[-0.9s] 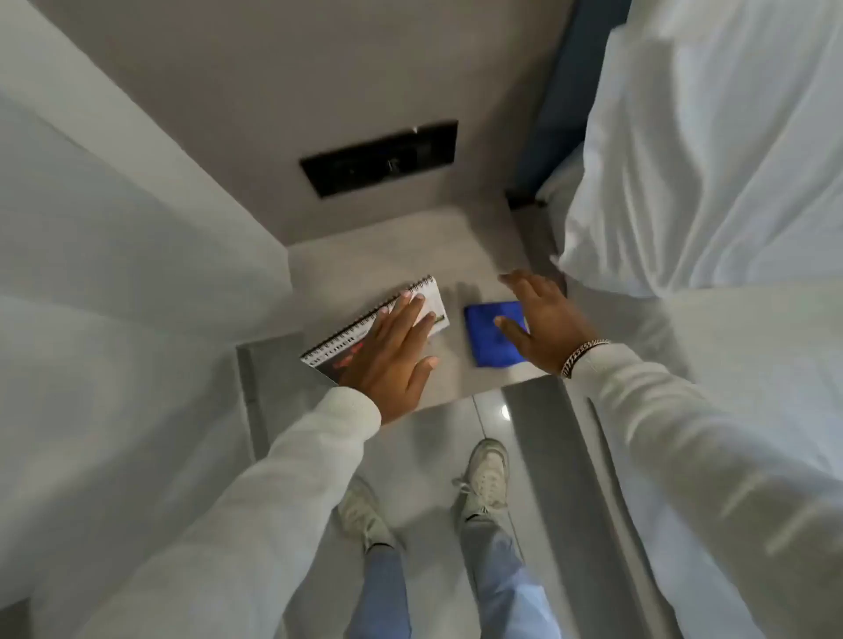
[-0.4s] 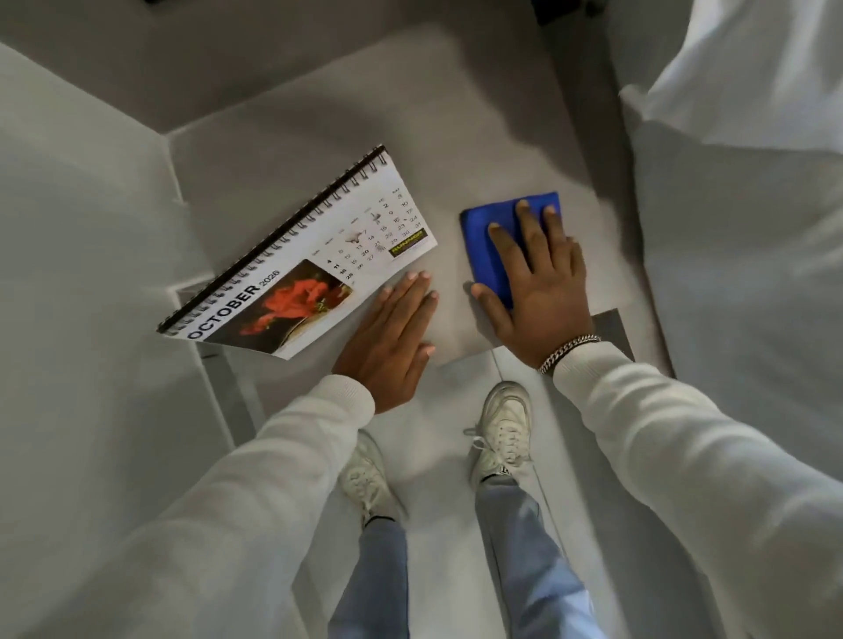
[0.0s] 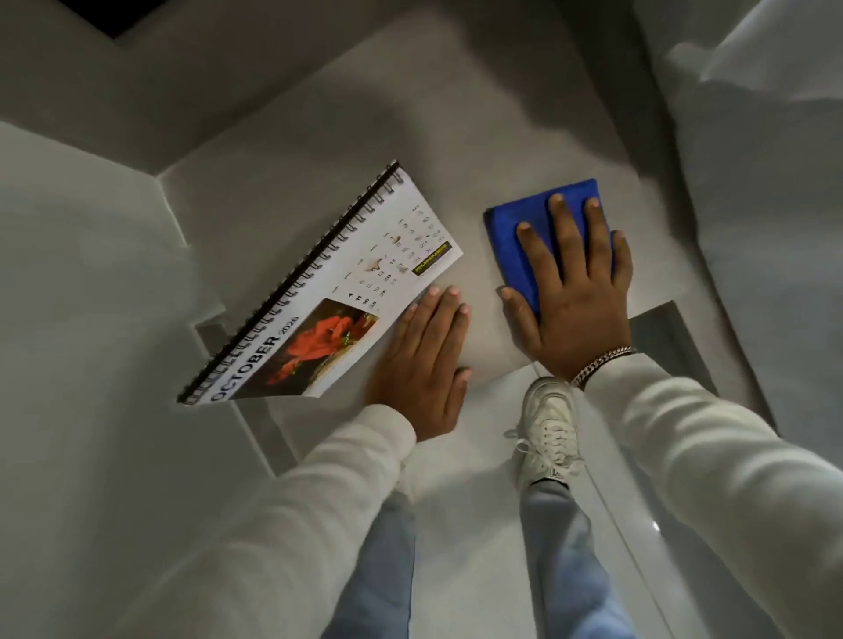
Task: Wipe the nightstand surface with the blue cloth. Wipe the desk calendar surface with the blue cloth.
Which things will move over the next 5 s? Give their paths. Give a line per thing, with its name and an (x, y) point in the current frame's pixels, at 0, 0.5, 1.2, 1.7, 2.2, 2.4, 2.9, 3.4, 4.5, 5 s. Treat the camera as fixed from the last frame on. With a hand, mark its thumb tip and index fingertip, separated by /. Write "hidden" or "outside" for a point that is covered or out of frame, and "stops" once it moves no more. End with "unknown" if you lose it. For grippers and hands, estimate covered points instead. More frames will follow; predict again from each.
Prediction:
blue cloth: (547, 244) (527, 281) (402, 310) (389, 307) (361, 332) (402, 297) (399, 284) (390, 294) (376, 306) (431, 293)
spiral-bound desk calendar: (332, 296) (332, 296) (355, 300) (349, 294) (346, 293) (345, 294) stops
left hand: (467, 360)/(459, 305) (455, 399)/(455, 327) (336, 356)/(324, 231) (328, 366)/(324, 229) (331, 381)/(326, 233) (335, 378)/(328, 230) (336, 381)/(329, 230) (334, 376)/(327, 231) (333, 370)/(331, 237) (344, 361)/(335, 233)
right hand: (506, 284)/(529, 224) (519, 321)/(522, 273) (389, 323)/(432, 277) (367, 321)/(419, 279) (337, 343)/(392, 296) (377, 307)/(431, 271) (370, 294)/(428, 251) (360, 306)/(419, 258) (351, 320)/(404, 273) (428, 313)/(442, 254)

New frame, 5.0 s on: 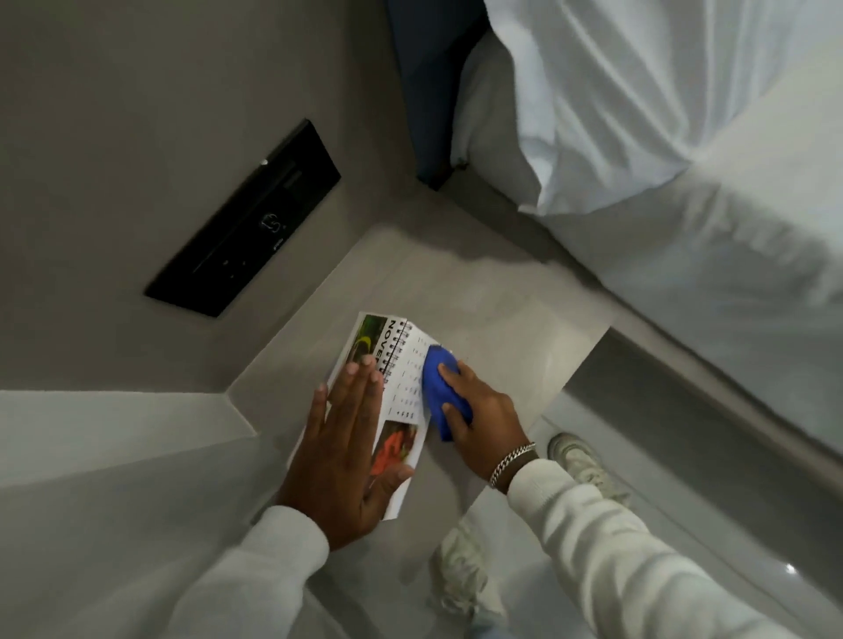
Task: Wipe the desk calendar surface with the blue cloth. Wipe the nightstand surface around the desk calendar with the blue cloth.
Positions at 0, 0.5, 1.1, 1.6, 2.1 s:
blue cloth: (445, 391) (487, 330) (499, 393) (509, 331) (510, 350)
spiral-bound desk calendar: (385, 415) (396, 419) (364, 449) stops
left hand: (408, 454)/(375, 375) (409, 443)/(350, 392) (353, 427)/(329, 409) (333, 462)/(270, 454) (256, 535)/(274, 520)
right hand: (448, 408)/(442, 365) (496, 363)/(466, 332) (512, 431)/(478, 397) (532, 357)/(498, 330) (421, 365)/(407, 331)

